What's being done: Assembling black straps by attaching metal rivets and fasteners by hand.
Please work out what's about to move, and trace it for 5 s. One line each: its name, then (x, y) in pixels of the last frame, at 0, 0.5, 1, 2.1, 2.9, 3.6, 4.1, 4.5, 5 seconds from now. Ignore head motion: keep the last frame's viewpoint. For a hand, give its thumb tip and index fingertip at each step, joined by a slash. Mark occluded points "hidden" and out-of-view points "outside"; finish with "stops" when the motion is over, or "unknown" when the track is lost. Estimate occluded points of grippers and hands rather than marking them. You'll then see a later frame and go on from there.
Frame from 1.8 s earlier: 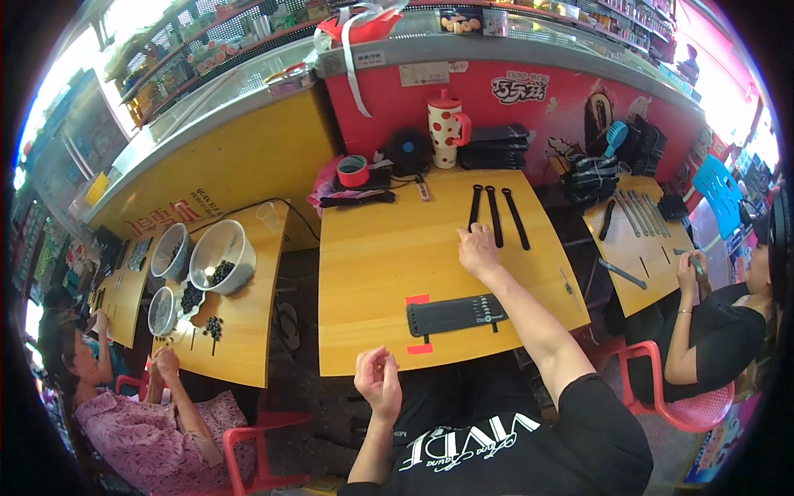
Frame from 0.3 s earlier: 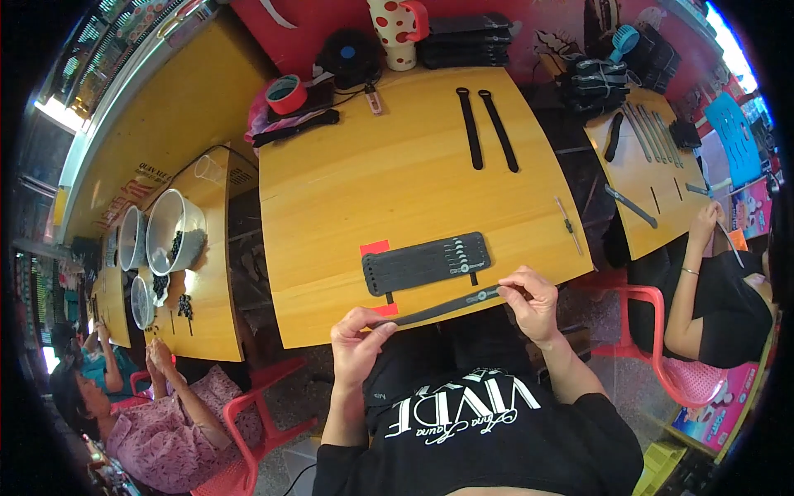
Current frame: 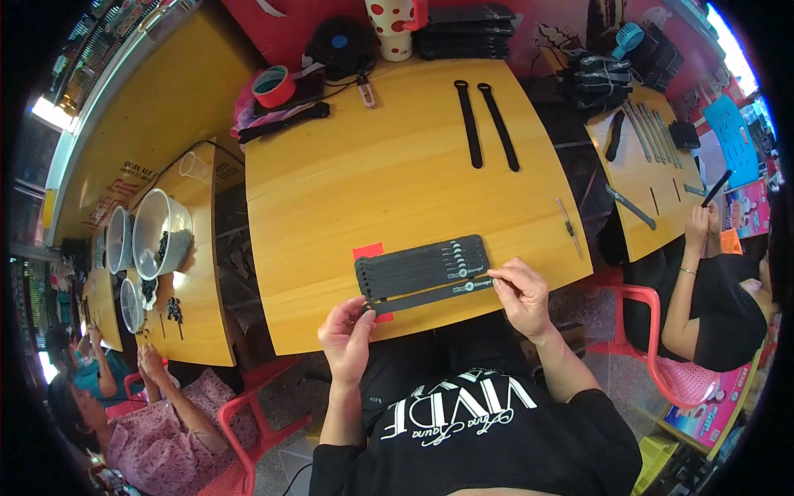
black strap: (431, 296) (425, 291) (426, 292) (429, 290) (433, 285) (430, 285) (429, 284) (418, 281) (428, 287)
left hand: (372, 313)/(366, 300) (369, 310)/(360, 296) (370, 310)/(361, 298) (371, 307)/(363, 297) (375, 296)/(367, 291) (372, 297)/(365, 292) (371, 292)/(364, 289) (353, 286)/(350, 283) (452, 485)/(525, 449)
right hand: (497, 280)/(494, 277) (493, 278)/(498, 270) (494, 278)/(497, 270) (493, 276)/(497, 270) (496, 267)/(501, 266) (495, 267)/(500, 265) (495, 265)/(498, 267) (483, 258)/(485, 260) (528, 364)/(505, 337)

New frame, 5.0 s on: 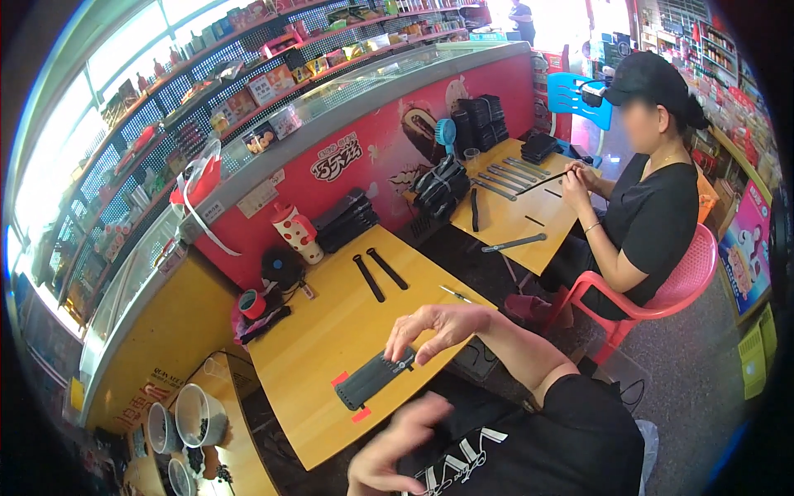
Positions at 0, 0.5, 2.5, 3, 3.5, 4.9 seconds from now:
black strap: (368, 278) (368, 278) (412, 417) (396, 392) stops
left hand: (435, 489)/(439, 420) (261, 395)/(247, 391) (389, 437)/(387, 431) (367, 422)/(362, 413) (356, 418)/(346, 412) (360, 419)/(351, 414)
right hand: (429, 378)/(402, 369) (399, 345)/(396, 340) (442, 380)/(427, 382) (432, 361)/(428, 357) stops

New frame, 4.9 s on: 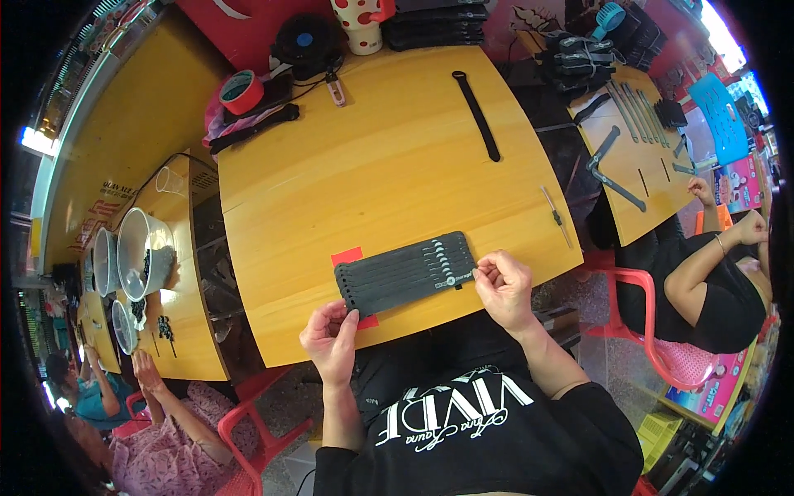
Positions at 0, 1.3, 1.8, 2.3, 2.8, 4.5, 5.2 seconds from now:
black strap: (479, 115) (479, 115) (479, 115) (479, 115) (479, 115) (446, 349) (416, 303)
left hand: (354, 313)/(344, 303) (361, 308)/(349, 299) (361, 308)/(346, 296) (351, 305)/(338, 295) (417, 338)/(363, 287) (402, 372)/(403, 362) (361, 321)/(355, 314)
right hand: (478, 271)/(483, 268) (483, 267)/(483, 270) (484, 267)/(484, 269) (481, 262)/(482, 266) (420, 320)/(426, 284) (502, 326)/(494, 327) (486, 285)/(484, 279)

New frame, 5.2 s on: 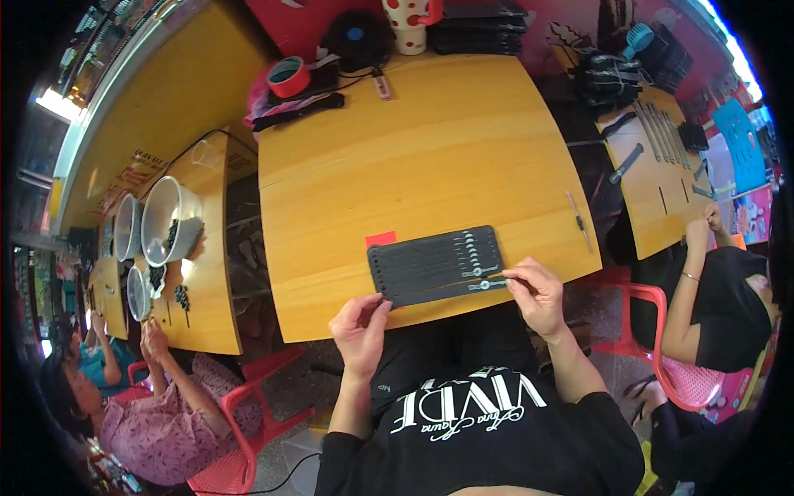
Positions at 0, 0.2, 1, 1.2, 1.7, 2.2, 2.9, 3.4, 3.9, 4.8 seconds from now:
black strap: (444, 291) (447, 288) (447, 286) (447, 287) (445, 287) (445, 286) (446, 286) (444, 282) (443, 277) (442, 271)
left hand: (388, 305)/(383, 297) (388, 304)/(379, 295) (387, 301)/(379, 296) (386, 302)/(378, 296) (388, 300)/(380, 294) (389, 298)/(378, 293) (387, 295)/(376, 290) (397, 300)/(394, 294) (391, 293)/(390, 285) (399, 289)/(390, 290)
right hand: (512, 281)/(510, 275) (510, 277)/(511, 272) (506, 275)/(512, 273) (505, 275)/(511, 273) (506, 272)/(511, 271) (509, 273)/(515, 273) (510, 273)/(512, 273) (508, 265)/(510, 268) (502, 264)/(507, 267) (496, 261)/(502, 262)

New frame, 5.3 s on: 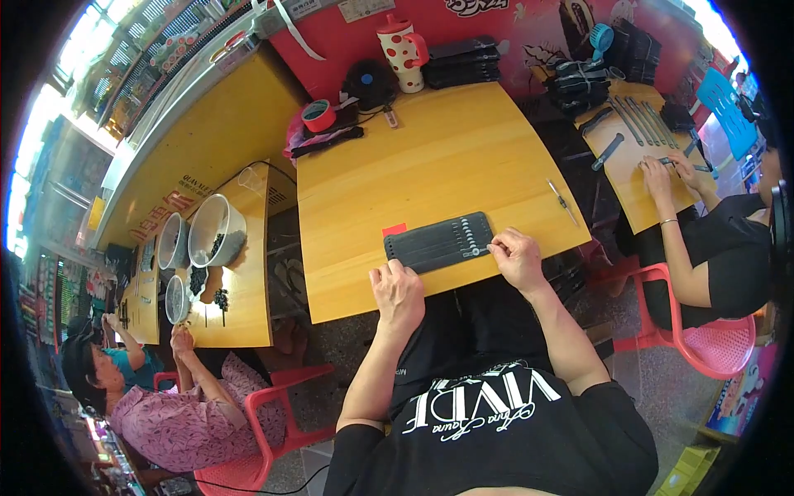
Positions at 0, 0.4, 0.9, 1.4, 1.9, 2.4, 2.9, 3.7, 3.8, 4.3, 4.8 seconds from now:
sheet of joined black straps: (439, 243) (439, 243) (439, 243) (439, 243) (439, 243) (439, 243) (439, 243) (432, 248) (410, 262) (434, 237) (456, 177)
left hand: (407, 282)/(405, 282) (400, 276)/(397, 274) (341, 302)/(344, 303) (481, 310)/(477, 309) (434, 257)/(421, 228) (452, 265)/(419, 222) (467, 288)/(434, 243) (455, 293)/(418, 256) (433, 294)/(372, 268) (397, 253)/(391, 240) (423, 209)/(421, 187)
right hand: (492, 247)/(497, 247) (492, 247)/(497, 248) (470, 274)/(471, 267) (553, 299)/(549, 294) (570, 246)/(569, 242) (482, 224)/(474, 201) (481, 222)/(486, 207) (466, 227)/(471, 230) (432, 277)/(439, 280) (470, 206)/(475, 196) (491, 194)/(480, 180)

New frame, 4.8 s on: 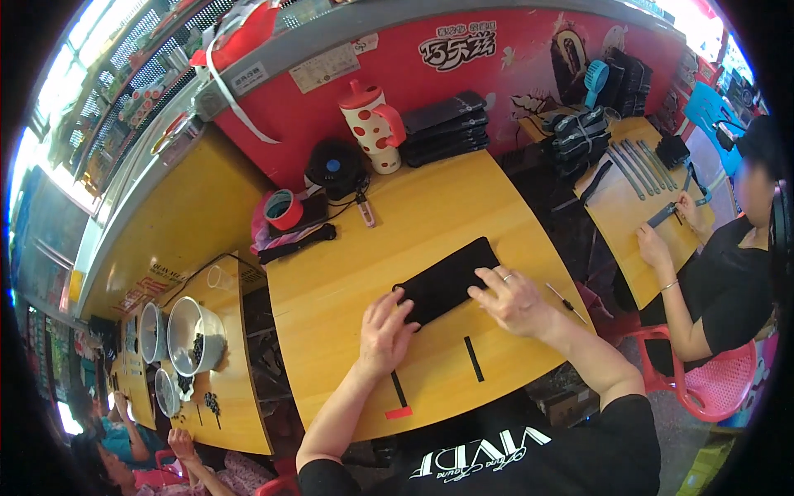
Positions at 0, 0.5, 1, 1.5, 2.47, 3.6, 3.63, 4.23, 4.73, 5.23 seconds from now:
sheet of joined black straps: (448, 283) (438, 263) (458, 243) (453, 85) (413, 116) hidden hidden hidden hidden hidden
bundle of black straps: hidden hidden hidden hidden hidden (368, 463) (368, 463) (385, 463) (378, 466) (487, 473)
left hand: (414, 324)/(409, 303) (381, 313)/(372, 294) (383, 310)/(377, 295) (388, 313)/(381, 298) (394, 313)/(386, 299) (386, 471)/(380, 469) (387, 467)/(381, 465) (394, 455)/(395, 458) (391, 476)/(369, 460) (465, 461)/(463, 452)
right hand: (489, 304)/(476, 288) (447, 291)/(433, 273) (484, 260)/(474, 250) (479, 90)/(468, 76) (449, 137)/(435, 122) (441, 380)/(429, 377) (444, 381)/(431, 378) (437, 446)/(421, 450) (438, 477)/(427, 446) (513, 464)/(516, 455)

